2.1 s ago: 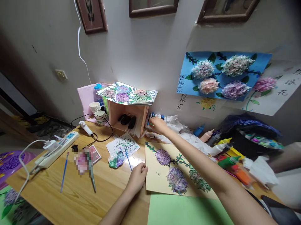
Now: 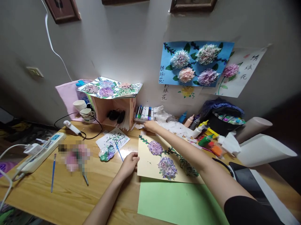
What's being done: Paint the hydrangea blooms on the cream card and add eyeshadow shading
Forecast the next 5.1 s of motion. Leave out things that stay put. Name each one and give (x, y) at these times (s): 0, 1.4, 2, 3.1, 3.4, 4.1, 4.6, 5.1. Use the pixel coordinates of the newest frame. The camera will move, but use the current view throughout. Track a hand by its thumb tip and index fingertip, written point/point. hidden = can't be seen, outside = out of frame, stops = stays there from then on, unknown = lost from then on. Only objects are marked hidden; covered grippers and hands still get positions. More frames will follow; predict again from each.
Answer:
white marker pen: hidden (146, 149) (178, 167) (149, 166) stops
left hand: (140, 156)/(140, 155) (138, 157)/(138, 162) (129, 153)/(129, 163) (137, 150)/(140, 152) stops
right hand: (144, 129)/(143, 126) (139, 156)/(138, 144) (161, 157)/(159, 153) (143, 161)/(143, 161) stops

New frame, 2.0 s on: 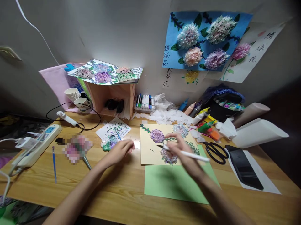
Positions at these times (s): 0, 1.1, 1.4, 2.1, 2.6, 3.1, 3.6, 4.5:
white marker pen: (186, 153) (152, 153) (152, 154) (153, 153) (153, 152) (153, 153) (154, 153) (155, 155)
left hand: (133, 142)/(133, 151) (139, 139)/(142, 140) stops
right hand: (168, 145)/(165, 140) (146, 148)/(146, 148) (145, 149)/(146, 149) (147, 148)/(147, 148) (147, 148)/(147, 149) (147, 149)/(147, 149) (147, 149)/(148, 150) (146, 152)/(148, 154)

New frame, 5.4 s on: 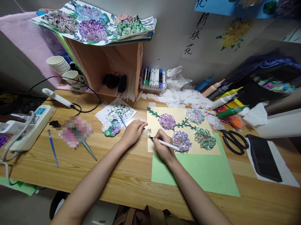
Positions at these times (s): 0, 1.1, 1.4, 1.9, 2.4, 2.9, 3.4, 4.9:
white marker pen: (166, 144) (165, 154) (165, 152) (166, 153) (166, 153) (167, 152) (193, 154) (254, 161)
left hand: (146, 124)/(148, 126) (146, 124)/(149, 126) (146, 124)/(149, 126) (146, 124)/(149, 126) (146, 124)/(149, 126) (146, 124)/(149, 126) (157, 135)/(164, 130) (152, 119)/(147, 124)
right hand: (155, 139)/(158, 141) (156, 146)/(158, 148) (155, 146)/(157, 148) (155, 147)/(157, 149) (156, 148)/(157, 150) (157, 147)/(159, 150) (181, 144)/(175, 141) (243, 151)/(232, 147)

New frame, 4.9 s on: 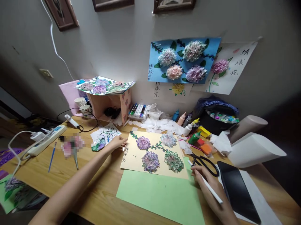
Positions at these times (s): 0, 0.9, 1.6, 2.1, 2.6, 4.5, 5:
cream card with four hydrangeas: (154, 153) (101, 166) outside outside (20, 187) (0, 190) (0, 190)
white marker pen: (206, 182) (168, 153) hidden hidden hidden (148, 149) (148, 149)
left hand: (130, 139)/(125, 143) (23, 218)/(27, 213) outside unknown
right hand: (195, 171)/(192, 169) (167, 150)/(161, 144) outside (11, 211)/outside (11, 212)/(12, 215) (161, 196)/(156, 200) (144, 128)/(144, 132)

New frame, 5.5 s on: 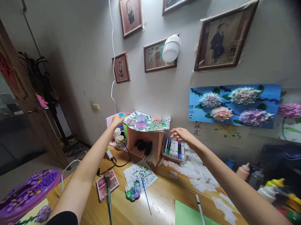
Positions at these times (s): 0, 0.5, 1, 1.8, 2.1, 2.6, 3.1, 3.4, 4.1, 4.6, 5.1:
white card with six hydrangeas: (146, 122) (150, 125) (163, 146) (212, 206) (218, 211) (216, 209) (211, 210) (212, 212) outside outside outside
left hand: (126, 117)/(124, 117) (130, 127)/(130, 129) (132, 154)/(133, 150) (176, 175)/(185, 175) (178, 176)/(188, 179) (177, 175)/(181, 174) (175, 171)/(178, 173) (179, 176)/(180, 174) (181, 181)/(183, 181) (183, 182)/(189, 182) (181, 181)/(191, 183)
right hand: (171, 129)/(170, 131) (177, 122)/(175, 125) (210, 161)/(204, 153) outside outside outside outside outside outside outside outside

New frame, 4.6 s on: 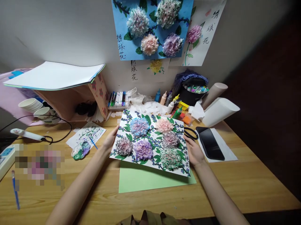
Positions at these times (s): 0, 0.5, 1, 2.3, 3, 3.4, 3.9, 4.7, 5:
white card with six hydrangeas: (151, 143) (150, 142) (150, 142) (140, 154) (140, 151) stops
left hand: (121, 126)/(128, 124) (120, 126)/(129, 124) (122, 129)/(130, 125) (114, 139)/(118, 139) (117, 137)/(120, 136) stops
right hand: (182, 137)/(177, 132) (183, 136)/(176, 130) (184, 135)/(177, 130) (162, 132)/(162, 131) (151, 135)/(150, 134) (150, 135)/(148, 136) (142, 136)/(139, 126) (151, 133)/(145, 126) (159, 137)/(154, 131)

